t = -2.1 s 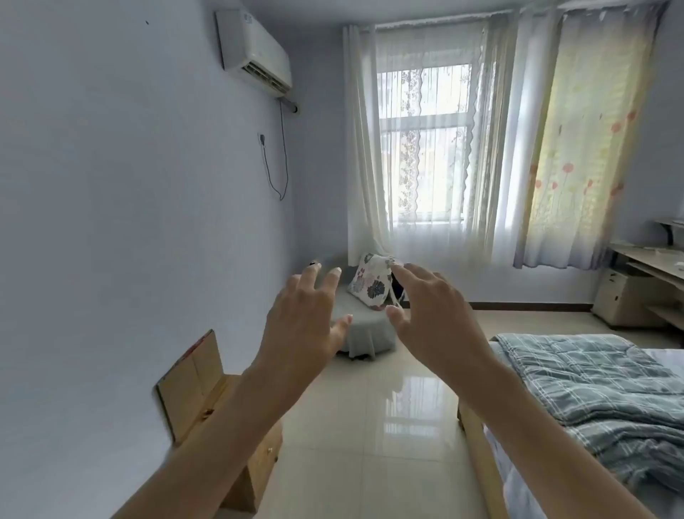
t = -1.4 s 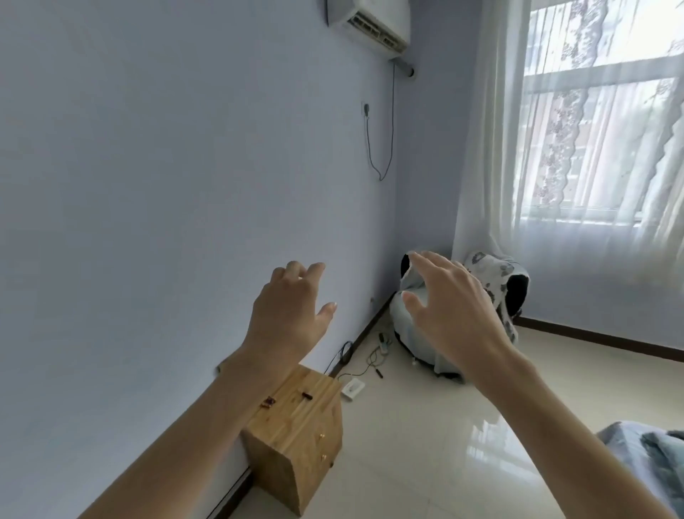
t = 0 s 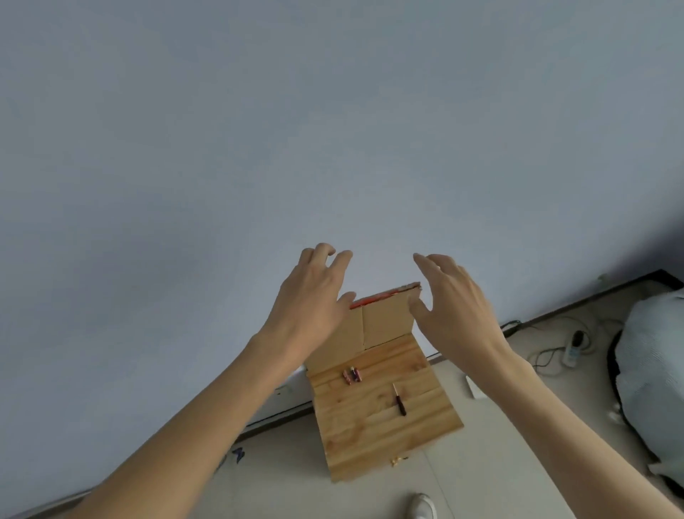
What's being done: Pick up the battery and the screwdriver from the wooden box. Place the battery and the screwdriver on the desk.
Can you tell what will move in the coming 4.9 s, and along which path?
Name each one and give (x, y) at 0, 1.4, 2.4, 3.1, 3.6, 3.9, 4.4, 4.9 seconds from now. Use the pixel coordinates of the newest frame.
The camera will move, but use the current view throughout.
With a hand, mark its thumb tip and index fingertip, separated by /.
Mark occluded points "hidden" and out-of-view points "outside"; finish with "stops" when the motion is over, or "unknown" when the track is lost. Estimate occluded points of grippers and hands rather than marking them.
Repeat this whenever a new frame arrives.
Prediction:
bunch of red and blue batteries: (352, 376) (352, 376) (356, 378) (358, 377) (371, 350) (395, 316) (584, 307) outside
small black screwdriver: (399, 400) (399, 400) (398, 397) (395, 394) (399, 362) (422, 340) (620, 349) outside
left hand: (352, 288)/(347, 246) (359, 386)/(353, 361) (365, 383)/(362, 369) (364, 383)/(362, 368) (377, 361)/(377, 343) (401, 332)/(405, 310) (583, 334)/(613, 303) outside
right hand: (417, 289)/(419, 251) (397, 404)/(397, 383) (402, 406)/(400, 398) (399, 404)/(399, 399) (398, 374)/(397, 363) (421, 355)/(421, 340) (612, 364)/(623, 345) outside

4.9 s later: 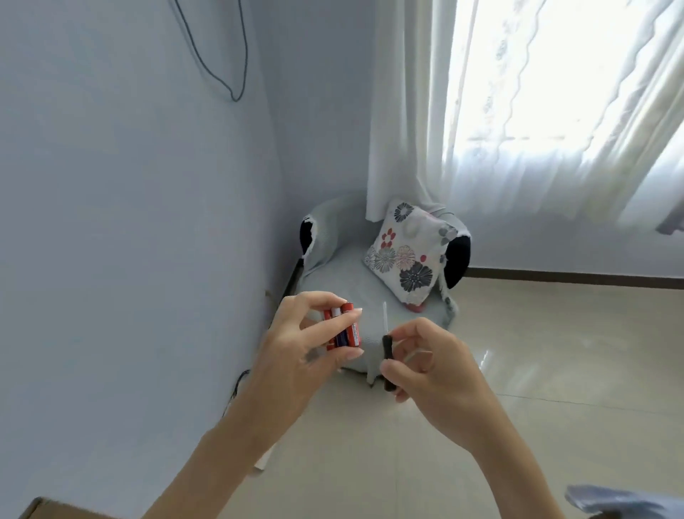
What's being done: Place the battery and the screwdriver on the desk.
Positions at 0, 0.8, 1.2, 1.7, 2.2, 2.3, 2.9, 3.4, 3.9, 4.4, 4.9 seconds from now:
bunch of red and blue batteries: (342, 326) outside outside outside outside outside outside outside outside outside outside
small black screwdriver: (387, 346) outside outside outside outside outside outside outside outside outside outside
left hand: (357, 351)/(358, 312) outside outside outside outside outside outside outside outside outside outside
right hand: (389, 365)/(390, 345) outside outside outside outside outside outside outside outside outside outside

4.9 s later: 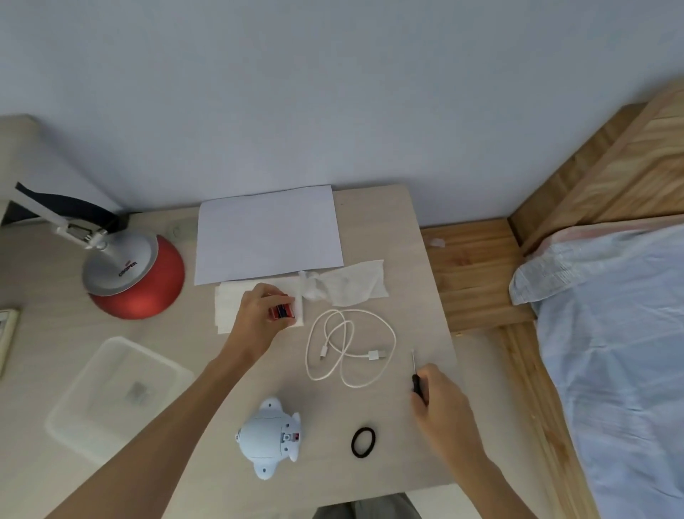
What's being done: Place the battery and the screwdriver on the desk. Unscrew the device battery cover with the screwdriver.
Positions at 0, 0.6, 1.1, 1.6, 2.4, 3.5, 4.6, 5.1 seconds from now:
small black screwdriver: (416, 381) (415, 381) (412, 378) (341, 404) (324, 414) (327, 419) (325, 418) (328, 423)
pale blue bear-shaped device: (269, 438) (269, 438) (269, 435) (276, 433) (285, 426) stops
left hand: (291, 323)/(292, 304) (275, 335)/(275, 304) (277, 461)/(266, 397) (291, 455)/(278, 401) (299, 450)/(287, 398) (301, 450)/(289, 396) stops
right hand: (414, 392)/(420, 390) (411, 394)/(419, 389) (414, 382)/(423, 386) (347, 402)/(351, 407) (317, 416)/(329, 413) (315, 423)/(328, 410) (311, 425)/(324, 410) (310, 429)/(328, 419)

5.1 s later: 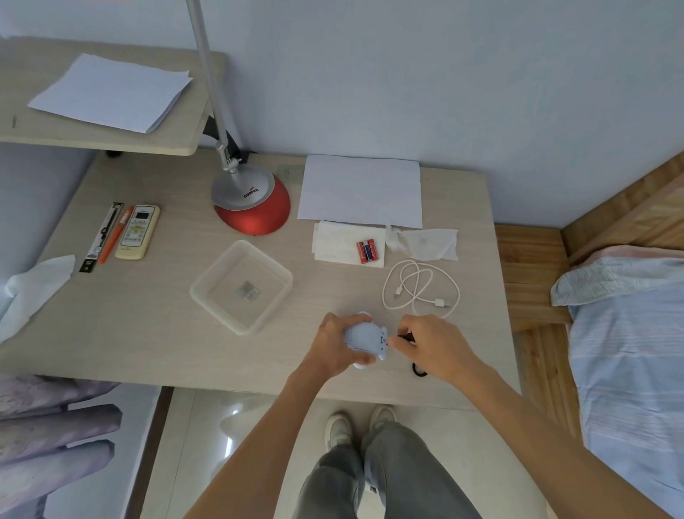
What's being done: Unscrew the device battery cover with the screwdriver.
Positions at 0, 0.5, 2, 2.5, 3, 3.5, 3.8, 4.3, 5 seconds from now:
small black screwdriver: (405, 337) (405, 337) (465, 349) stops
pale blue bear-shaped device: (364, 339) (365, 340) (362, 340) (360, 340) (353, 342) (352, 346) stops
left hand: (374, 359)/(369, 317) (373, 360)/(368, 317) (371, 359)/(365, 319) (369, 360)/(363, 318) (351, 363)/(352, 320) (326, 360)/(366, 334) (332, 363)/(374, 338) (336, 364)/(373, 338) (327, 366)/(367, 338)
right hand: (390, 338)/(403, 336) (392, 334)/(403, 335) (463, 342)/(466, 351) (374, 364)/(372, 330) (366, 364)/(367, 343) (368, 362)/(364, 335) stops

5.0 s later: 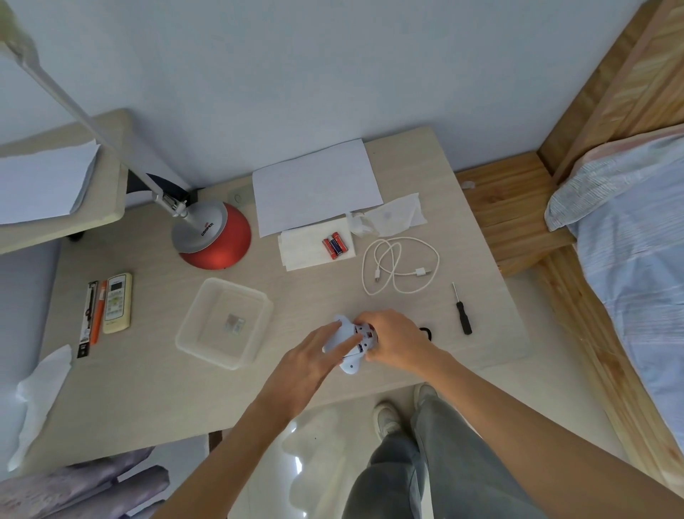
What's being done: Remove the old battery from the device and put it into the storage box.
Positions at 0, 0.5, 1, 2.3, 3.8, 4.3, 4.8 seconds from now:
pale blue battery cover: (339, 337) (285, 365) (284, 375) (279, 380) stops
orange battery: hidden (344, 337) (347, 339) (340, 346) (316, 334) (232, 321) (236, 329)
left hand: (329, 371)/(356, 332) (284, 417)/(298, 356) (285, 414)/(296, 368) (336, 366)/(355, 331) (321, 329)/(322, 323) (236, 324)/(240, 319) (314, 353)/(302, 324)

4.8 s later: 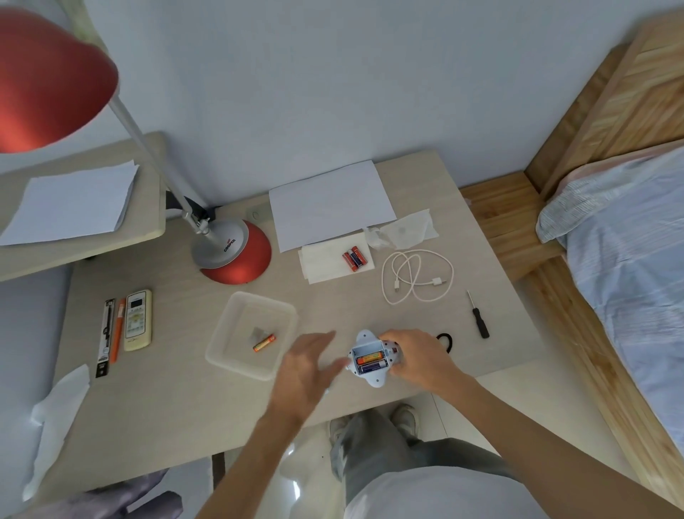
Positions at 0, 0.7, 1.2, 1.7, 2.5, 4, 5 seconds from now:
pale blue bear-shaped device: (371, 358) (372, 357) (366, 359) (365, 359) (366, 357) (360, 371) (355, 369)
orange battery: (370, 357) (371, 355) hidden hidden (372, 360) (269, 317) (269, 317)
left hand: (346, 360)/(332, 333) (376, 376)/(361, 340) (378, 377)/(358, 341) (379, 377)/(361, 341) (379, 375)/(359, 340) (367, 396)/(346, 356) (350, 388)/(348, 351)
right hand: (388, 362)/(382, 337) (387, 356)/(382, 331) (358, 348)/(361, 350) (359, 357)/(366, 359) (368, 369)/(369, 357) (286, 314)/(288, 304) (370, 377)/(362, 351)

